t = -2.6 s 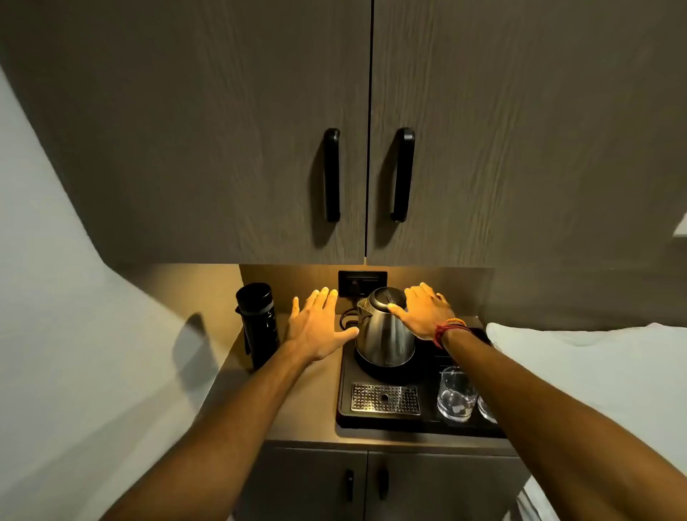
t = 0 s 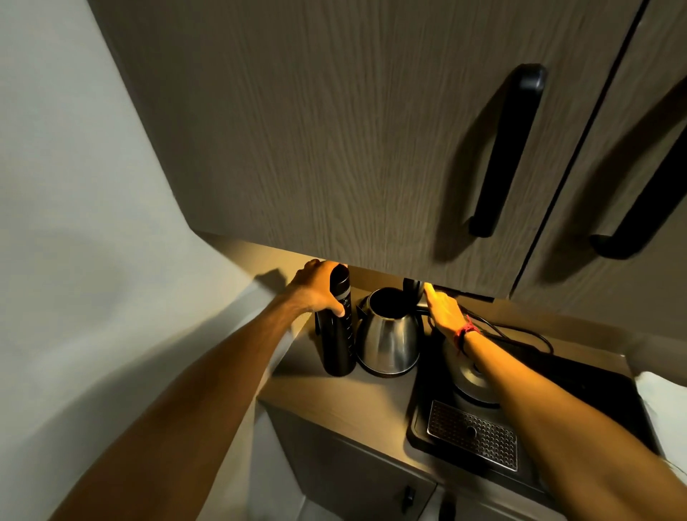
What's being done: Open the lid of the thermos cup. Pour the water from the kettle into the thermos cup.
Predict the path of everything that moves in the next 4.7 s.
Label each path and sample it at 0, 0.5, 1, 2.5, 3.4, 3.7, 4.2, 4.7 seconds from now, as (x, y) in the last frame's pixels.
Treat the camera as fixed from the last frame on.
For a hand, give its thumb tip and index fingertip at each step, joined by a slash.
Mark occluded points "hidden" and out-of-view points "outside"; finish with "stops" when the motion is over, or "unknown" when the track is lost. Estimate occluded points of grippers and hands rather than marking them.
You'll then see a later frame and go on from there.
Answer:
tall black thermos cup: (336, 325) (312, 324) (312, 324) (313, 328) (317, 336) (320, 333) (321, 327) (321, 326)
round black thermos lid: (337, 277) (314, 277) (313, 275) (341, 392) stops
left hand: (344, 316)/(335, 271) (319, 312)/(319, 264) (320, 301)/(317, 271) (336, 315)/(293, 284) (343, 337)/(322, 309) (345, 337)/(321, 305) (341, 338)/(319, 299) (341, 338)/(317, 297)

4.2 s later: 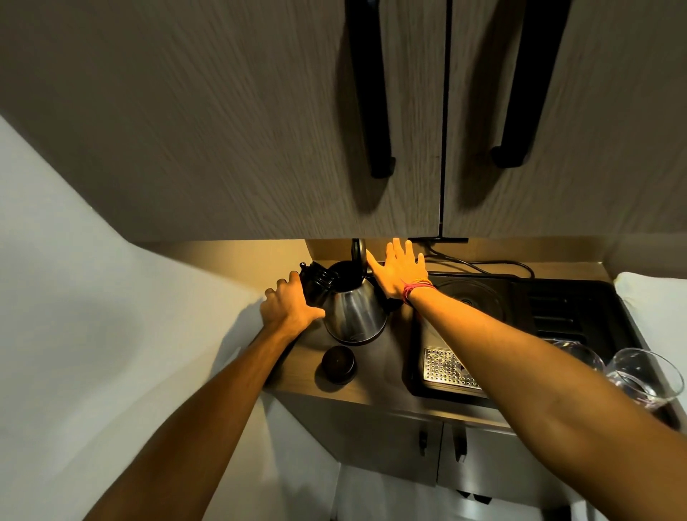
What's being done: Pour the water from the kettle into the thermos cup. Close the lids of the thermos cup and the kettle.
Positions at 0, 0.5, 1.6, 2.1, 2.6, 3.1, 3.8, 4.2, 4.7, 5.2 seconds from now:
stainless steel electric kettle: (354, 306) (354, 306) (354, 306) (354, 306) (354, 306) (354, 306) (349, 310) (355, 308) (339, 310) (339, 310)
tall black thermos cup: (299, 307) (299, 306) (298, 303) (299, 304) (303, 311) (295, 314) (282, 310) stops
round black thermos lid: (338, 363) (338, 363) (338, 363) (338, 363) (338, 363) (338, 363) (338, 363) (338, 363) (334, 345) (329, 322)
left hand: (323, 313)/(293, 281) (322, 313)/(291, 279) (319, 313)/(290, 284) (320, 313)/(291, 283) (333, 305)/(301, 278) (313, 306)/(283, 289) (333, 279)/(318, 247) (352, 310)/(328, 266) (349, 366)/(333, 336) (341, 338)/(314, 307)
right hand: (369, 257)/(393, 244) (368, 255)/(393, 244) (368, 255)/(391, 244) (368, 259)/(387, 245) (374, 276)/(373, 249) (369, 270)/(368, 252) (341, 274)/(353, 252) (348, 284)/(345, 260) (355, 349)/(358, 334) (343, 310)/(345, 298)

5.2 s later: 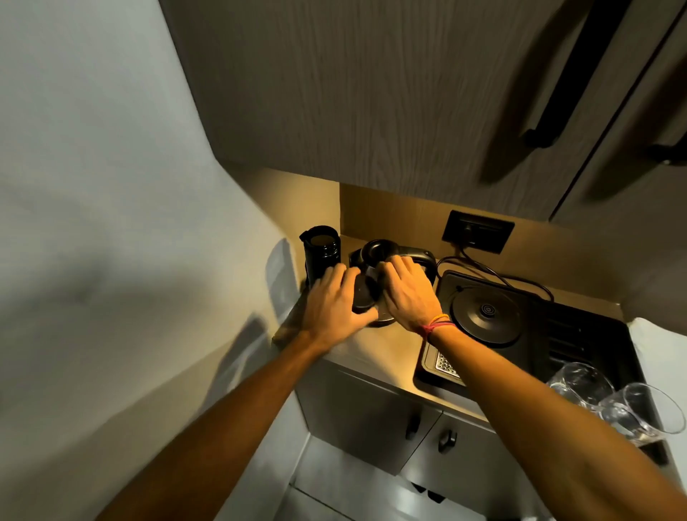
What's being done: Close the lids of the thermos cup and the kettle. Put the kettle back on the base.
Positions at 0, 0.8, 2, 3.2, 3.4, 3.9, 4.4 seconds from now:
stainless steel electric kettle: (376, 281) (376, 281) (406, 265) (513, 297) stops
round black thermos lid: (363, 291) (327, 229) (320, 231) stops
left hand: (378, 307)/(357, 273) (342, 245)/(318, 206) (425, 271)/(409, 219) (539, 307)/(527, 246) (545, 312)/(531, 249) (538, 308)/(522, 239) (536, 306)/(513, 231)
right hand: (383, 283)/(385, 272) (360, 268)/(355, 239) (468, 254)/(465, 263) (580, 290)/(566, 266) (586, 291)/(567, 268) (575, 301)/(589, 258) (564, 315)/(587, 261)

